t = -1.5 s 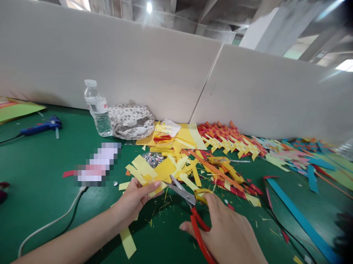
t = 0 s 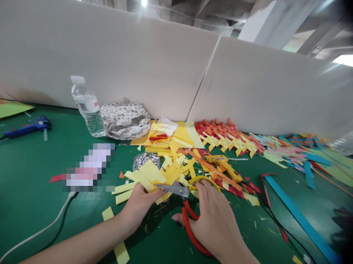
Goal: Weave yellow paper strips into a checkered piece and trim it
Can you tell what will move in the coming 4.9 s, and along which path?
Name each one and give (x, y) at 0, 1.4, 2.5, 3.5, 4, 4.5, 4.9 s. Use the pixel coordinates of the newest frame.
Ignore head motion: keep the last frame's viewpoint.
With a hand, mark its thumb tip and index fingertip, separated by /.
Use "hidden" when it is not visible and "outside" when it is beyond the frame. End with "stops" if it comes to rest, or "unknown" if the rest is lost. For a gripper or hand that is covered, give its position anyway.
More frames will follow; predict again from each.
woven yellow checkered paper piece: (156, 181) (166, 176) (162, 178) (157, 177) (159, 182) stops
left hand: (169, 186)/(168, 173) (164, 192)/(159, 178) (167, 189)/(164, 178) (165, 185)/(167, 181) (167, 189)/(168, 176) (167, 188)/(167, 174) (166, 189)/(165, 172)
right hand: (178, 210)/(195, 184) (176, 220)/(193, 188) (182, 209)/(198, 187) (174, 217)/(193, 189) (175, 217)/(193, 189) (173, 216)/(190, 194) (174, 217)/(190, 201)

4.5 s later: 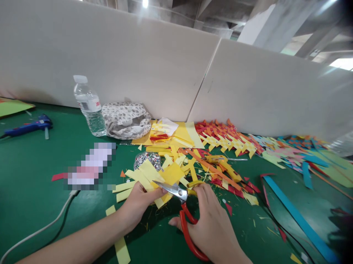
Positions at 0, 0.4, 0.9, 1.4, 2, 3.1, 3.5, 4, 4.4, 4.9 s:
red and yellow handled scissors: (185, 199) (185, 200) (186, 201) (186, 201) (186, 200) (188, 199) (187, 199) (203, 190) (214, 191) (217, 192)
woven yellow checkered paper piece: (159, 181) (159, 181) (160, 182) (160, 182) (160, 182) (161, 182) (160, 182) (161, 179) (169, 197) (170, 198)
left hand: (168, 187)/(168, 173) (168, 188)/(166, 171) (168, 189)/(168, 172) (168, 189)/(168, 173) (168, 188)/(167, 172) (164, 183)/(161, 182) (165, 183)/(167, 181) (162, 180)/(161, 182) (176, 198)/(179, 186) (177, 200)/(179, 191)
right hand: (174, 215)/(191, 193) (175, 215)/(191, 200) (175, 218)/(192, 202) (175, 218)/(193, 204) (176, 217)/(192, 201) (182, 210)/(194, 197) (180, 211)/(192, 195) (191, 200)/(204, 194) (192, 196)/(203, 191) (192, 198)/(205, 191)

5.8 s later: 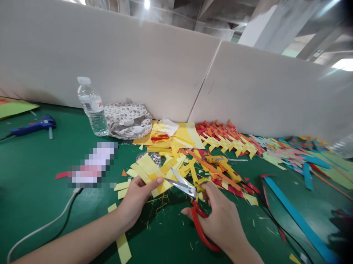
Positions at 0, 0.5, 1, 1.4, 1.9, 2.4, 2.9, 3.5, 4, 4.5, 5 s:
red and yellow handled scissors: (195, 197) (190, 199) (188, 200) (187, 199) (187, 199) (187, 199) (197, 194) (199, 194) (199, 196) (215, 188) (203, 193)
woven yellow checkered paper piece: (156, 176) (158, 179) (158, 180) (158, 180) (157, 180) (158, 180) (156, 177) (168, 193) (169, 195) (164, 185) (164, 184)
left hand: (163, 178)/(159, 177) (165, 183)/(165, 176) (166, 185)/(168, 178) (167, 185)/(168, 177) (167, 184)/(168, 178) (167, 184)/(167, 178) (165, 179)/(161, 179) (176, 194)/(176, 185) (177, 195)/(178, 188) (169, 184)/(169, 178) (163, 181)/(164, 176)
right hand: (186, 206)/(201, 192) (185, 207)/(195, 194) (183, 208)/(193, 198) (183, 208)/(192, 198) (180, 208)/(192, 198) (179, 210)/(191, 202) (187, 201)/(198, 198) (179, 198)/(188, 196) (179, 199)/(191, 197) (193, 184)/(205, 186) (189, 192)/(202, 193)

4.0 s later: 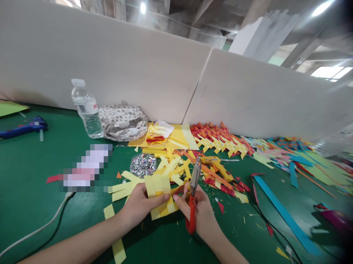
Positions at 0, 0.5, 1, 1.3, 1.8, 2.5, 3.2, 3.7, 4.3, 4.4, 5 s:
red and yellow handled scissors: (192, 195) (206, 186) (195, 192) (186, 194) (188, 198) (182, 200) (183, 200) (185, 200) (183, 203) stops
woven yellow checkered paper piece: (163, 195) (158, 186) (158, 185) (161, 189) (157, 184) (160, 185) (160, 190) (163, 188) (163, 189) stops
left hand: (171, 195)/(172, 188) (163, 184)/(163, 179) (157, 181)/(159, 177) (162, 184)/(161, 185) (160, 183)/(160, 180) (160, 188)/(152, 182) (161, 188)/(158, 185) (161, 185)/(156, 189) (164, 190)/(164, 188) stops
right hand: (173, 199)/(184, 196) (187, 184)/(197, 185) (182, 192)/(195, 192) (182, 198)/(191, 190) (183, 203)/(193, 192) (179, 204)/(189, 196) (177, 206)/(189, 199) (182, 206)/(191, 199) (181, 211)/(190, 206) (180, 212)/(189, 207) (177, 211)/(188, 211)

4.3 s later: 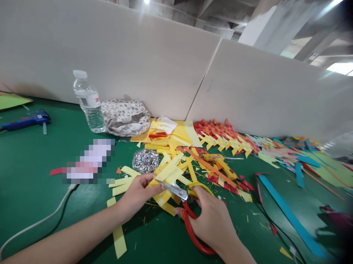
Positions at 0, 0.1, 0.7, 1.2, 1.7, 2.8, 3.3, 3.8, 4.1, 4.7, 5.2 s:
red and yellow handled scissors: (186, 199) (185, 199) (185, 201) (185, 199) (185, 199) (203, 193) (193, 194) (187, 198) (187, 199) (196, 190) (184, 199)
woven yellow checkered paper piece: (165, 185) (165, 185) (165, 187) (165, 187) (165, 187) (170, 182) (168, 183) (169, 191) (168, 191) (169, 181) (171, 175)
left hand: (167, 186)/(166, 185) (167, 187)/(166, 185) (166, 186)/(167, 184) (166, 186)/(168, 183) (167, 185)/(168, 183) (163, 177)/(162, 175) (161, 175)/(161, 176) (166, 186)/(164, 184) (166, 186)/(164, 185) (161, 175)/(160, 173) (160, 174)/(156, 174)
right hand: (183, 207)/(193, 203) (183, 209)/(192, 204) (179, 208)/(191, 208) (179, 207)/(194, 208) (178, 206)/(194, 209) (192, 198)/(204, 198) (191, 201)/(200, 197) (184, 205)/(195, 200) (183, 205)/(194, 201) (188, 195)/(201, 192) (176, 204)/(191, 198)

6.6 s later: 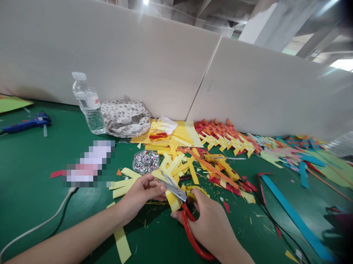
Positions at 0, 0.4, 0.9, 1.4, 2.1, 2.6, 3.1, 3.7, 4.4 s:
left hand: (166, 188)/(165, 184) (166, 187)/(166, 184) (166, 188)/(166, 185) (165, 183)/(166, 184) (167, 185)/(167, 188) (166, 185)/(166, 188) (167, 186)/(167, 190) (167, 188)/(167, 194) (168, 191)/(168, 197)
right hand: (180, 210)/(192, 204) (178, 211)/(192, 207) (179, 211)/(192, 208) (179, 212)/(194, 209) (178, 214)/(194, 210) (177, 216)/(191, 206) (175, 221)/(191, 207) (178, 215)/(193, 208) (178, 216)/(194, 209)

